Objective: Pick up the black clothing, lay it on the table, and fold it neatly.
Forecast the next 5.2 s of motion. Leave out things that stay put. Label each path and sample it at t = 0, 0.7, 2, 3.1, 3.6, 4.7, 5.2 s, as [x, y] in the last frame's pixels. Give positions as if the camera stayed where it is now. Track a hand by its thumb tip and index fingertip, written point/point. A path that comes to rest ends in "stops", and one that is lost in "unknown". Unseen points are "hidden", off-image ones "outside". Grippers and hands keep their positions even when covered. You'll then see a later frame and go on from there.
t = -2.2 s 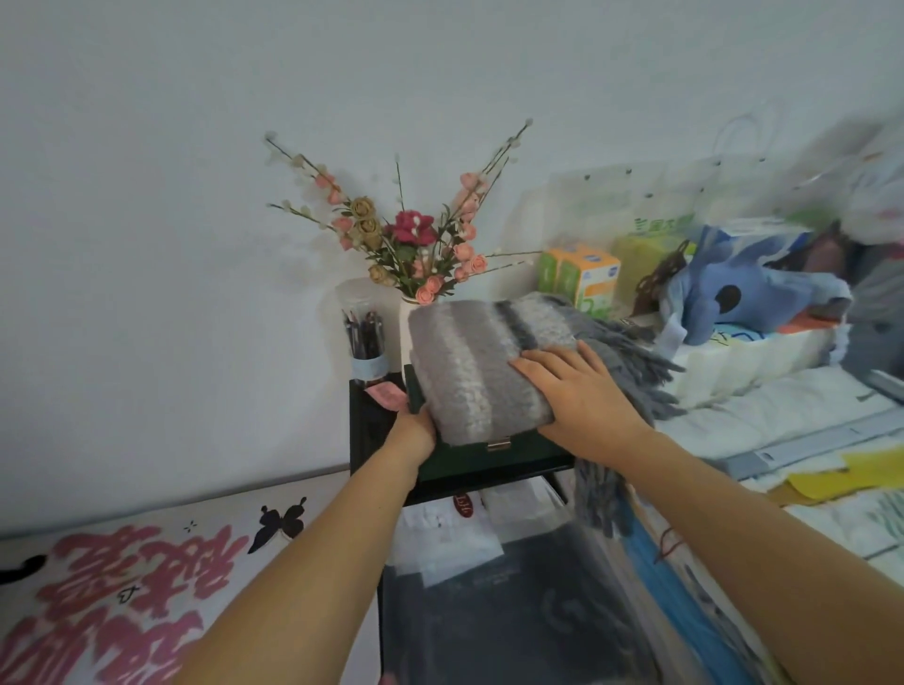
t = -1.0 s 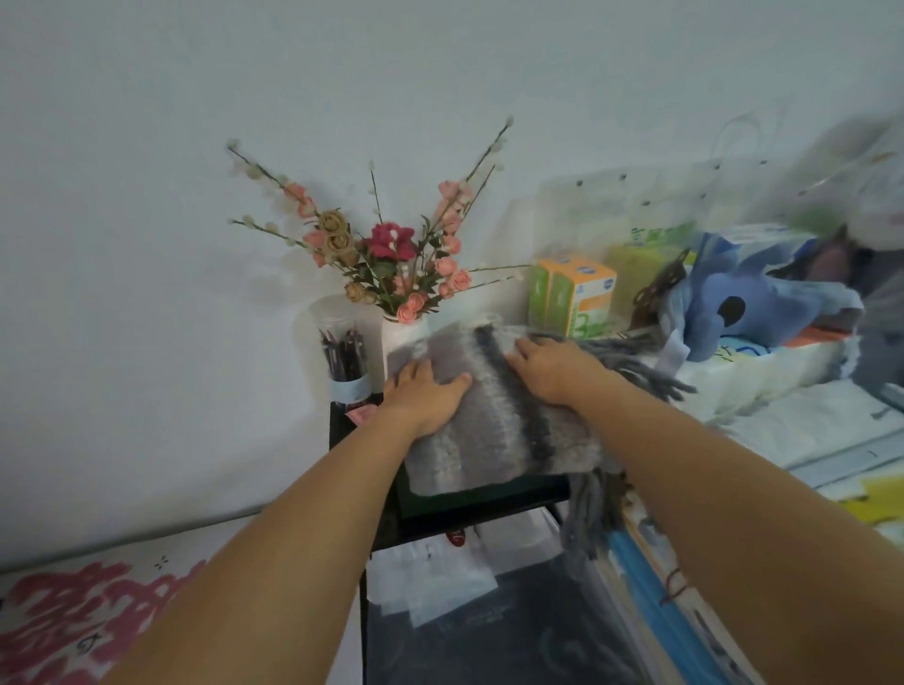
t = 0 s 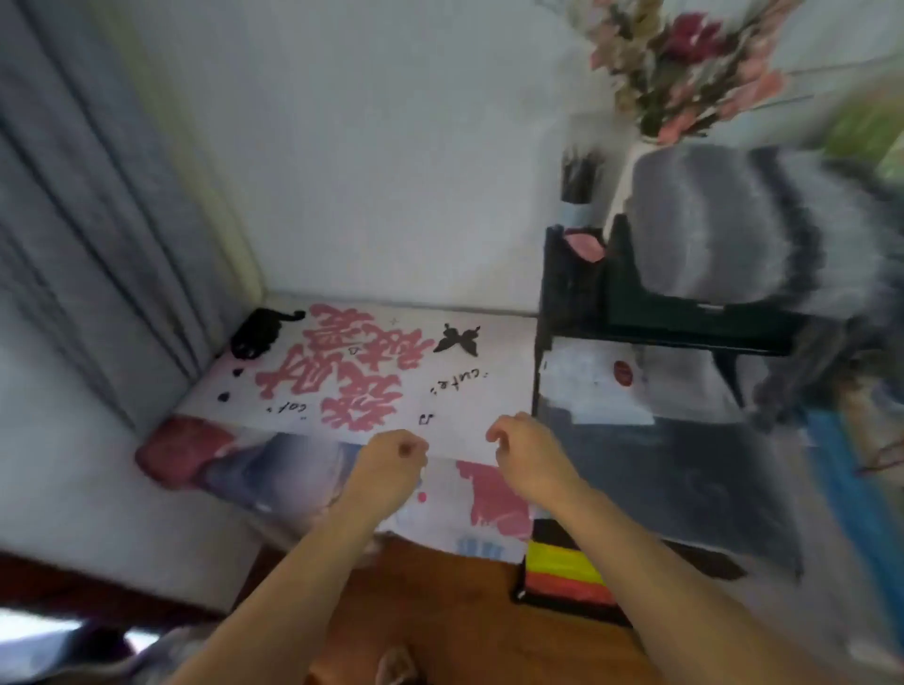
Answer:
black clothing: hidden outside outside outside [287, 384] [262, 352] [234, 320]
left hand: [418, 450]/[429, 459] outside outside outside [317, 432]/[327, 414] [276, 407]/[290, 399] [312, 402]/[307, 358]
right hand: [502, 440]/[487, 436] outside outside outside [480, 407]/[490, 401] [302, 420]/[310, 370] [359, 371]/[334, 354]

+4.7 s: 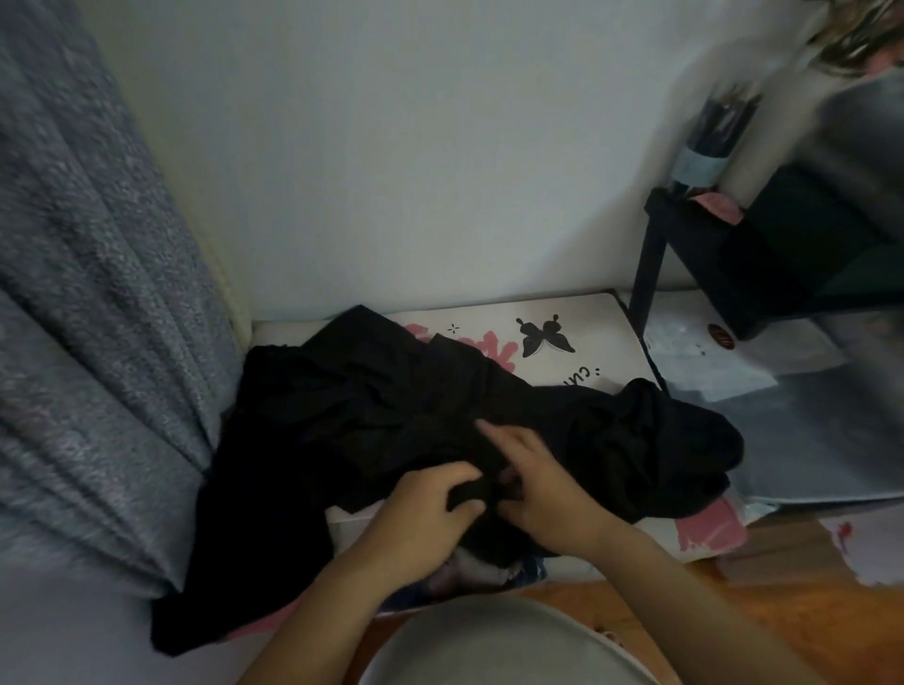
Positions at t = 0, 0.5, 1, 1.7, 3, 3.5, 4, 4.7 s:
black clothing: [417, 424] [431, 399] [484, 348] [476, 371] [670, 484] [895, 670] [903, 574] [618, 572]
left hand: [480, 499]/[489, 480] [472, 466]/[429, 406] [449, 268]/[462, 274] [361, 313]/[376, 308] [576, 486]/[544, 482] [820, 625]/[855, 657] [514, 575]/[531, 568] [329, 627]/[340, 597]
right hand: [501, 501]/[480, 429] [687, 436]/[673, 425] [845, 335]/[882, 269] [723, 339]/[719, 305] [892, 428]/[869, 423] outside/[777, 667] outside [740, 577]/[736, 600]

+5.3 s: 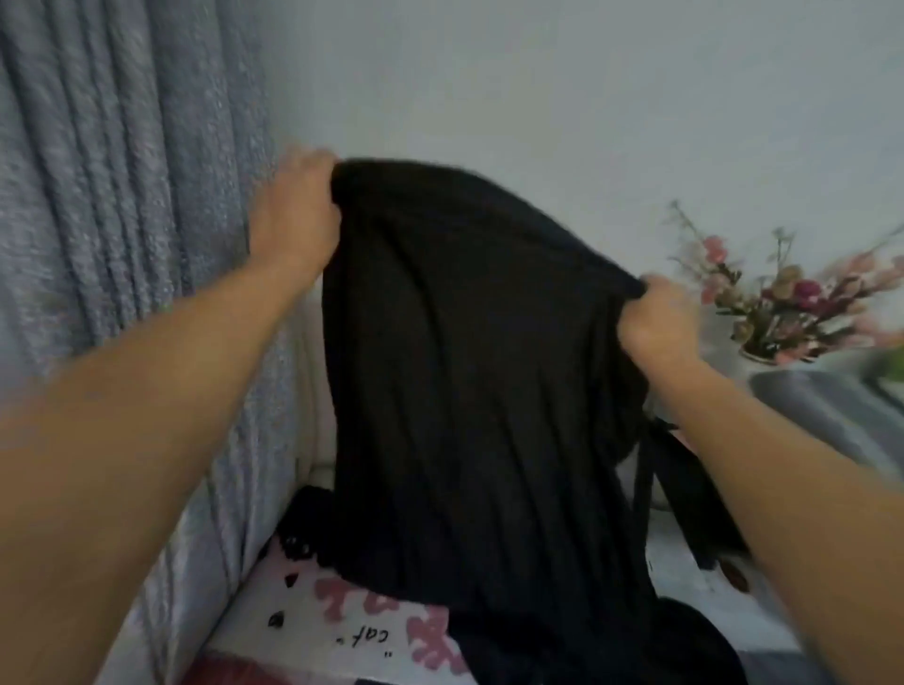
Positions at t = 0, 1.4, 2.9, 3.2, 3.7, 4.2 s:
black clothing: [487, 410] [434, 655] [419, 590] [438, 588] [447, 578] [414, 615]
left hand: [316, 206]/[329, 197] outside [217, 664]/[225, 640] outside/[422, 667] outside/[419, 682] outside
right hand: [636, 313]/[627, 313] outside [625, 577]/[615, 576] outside outside [484, 605]/[473, 601]

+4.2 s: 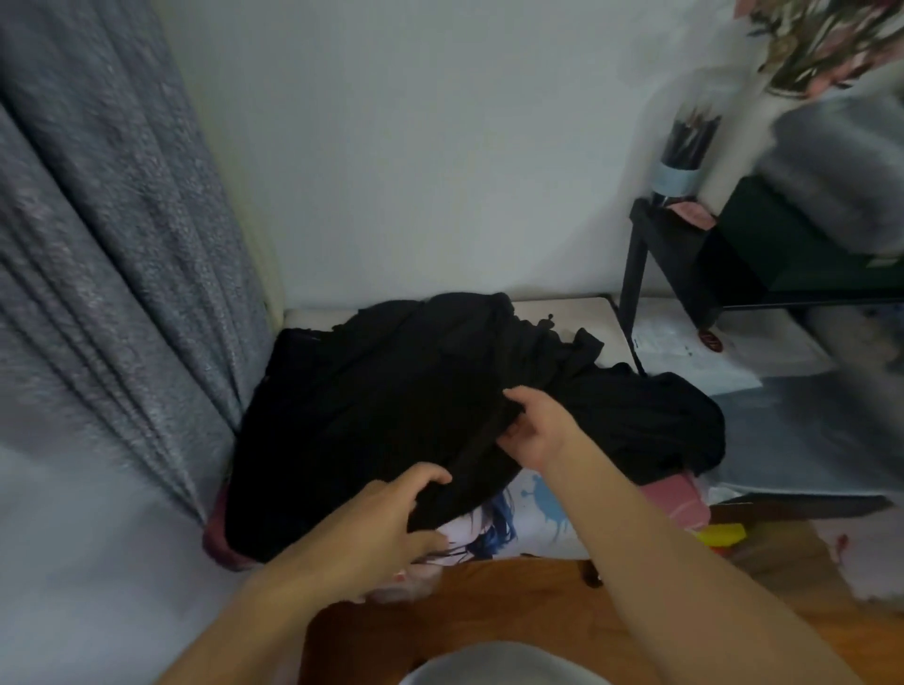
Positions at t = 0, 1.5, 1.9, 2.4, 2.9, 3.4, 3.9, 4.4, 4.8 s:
black clothing: [431, 410] [459, 382] [530, 350] [620, 400] [655, 388] [592, 401] [577, 410] [535, 399] [536, 386]
left hand: [450, 535]/[456, 476] [412, 306]/[418, 308] [348, 275]/[365, 266] [539, 433]/[550, 434] [487, 315]/[497, 297] [563, 475]/[560, 457] [587, 471]/[583, 461] [585, 469]/[579, 457] [585, 441]/[530, 408]
right hand: [498, 393]/[486, 391] [566, 271]/[582, 266] [847, 284]/[851, 285] [832, 426]/[827, 435] outside outside [868, 425]/outside [686, 395]/[667, 389] [709, 395]/[730, 405]

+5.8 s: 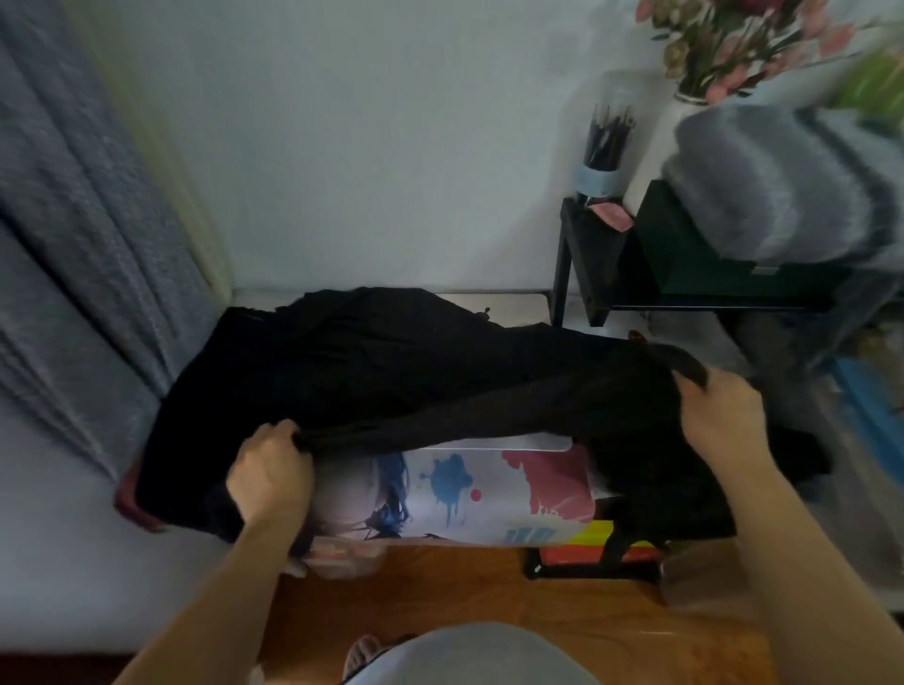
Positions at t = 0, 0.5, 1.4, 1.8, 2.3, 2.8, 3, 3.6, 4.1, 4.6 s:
black clothing: [438, 379] [431, 396] [328, 110] [441, 380] [412, 433] [381, 415] [378, 405] [360, 347] [352, 323] [377, 300]
left hand: [291, 462]/[293, 444] [305, 496]/[311, 485] outside [111, 403]/[114, 385] [348, 389]/[351, 363] unknown
right hand: [682, 372]/[678, 397] [422, 446]/[394, 430] [554, 12]/[561, 4] [490, 392]/[480, 394] [475, 377]/[469, 378] [478, 364]/[495, 347] [463, 351]/[465, 350] [451, 309]/[442, 296] [444, 274]/[449, 257] [548, 180]/[560, 187]

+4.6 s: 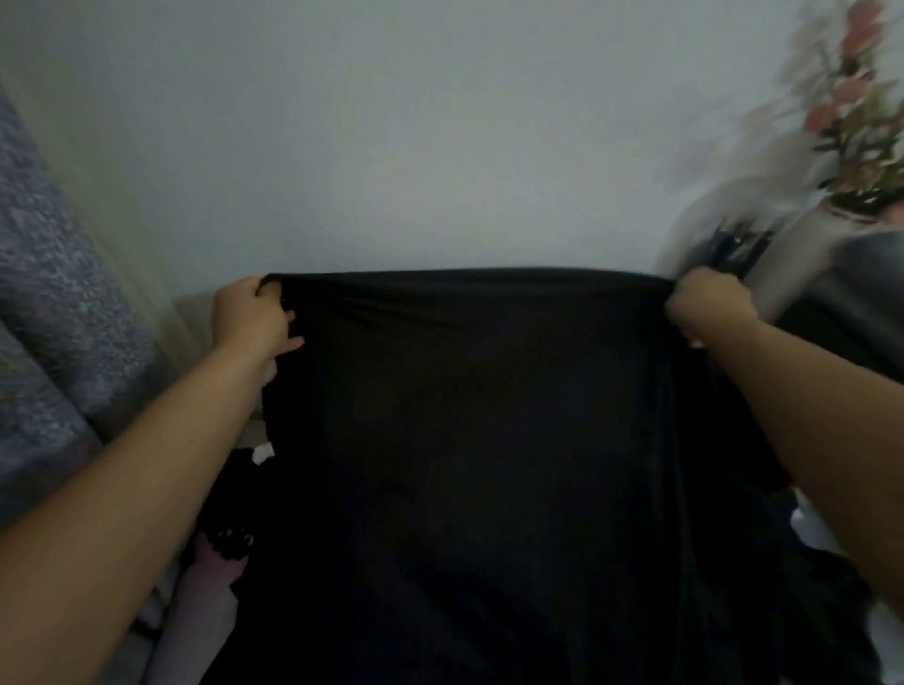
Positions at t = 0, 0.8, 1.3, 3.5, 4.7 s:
black clothing: [487, 480] [448, 546] [438, 543] outside outside
left hand: [275, 282]/[293, 280] [289, 483]/[255, 466] [298, 480]/[248, 432] outside outside
right hand: [679, 303]/[686, 307] [560, 441]/[578, 405] [559, 467]/[583, 440] outside outside

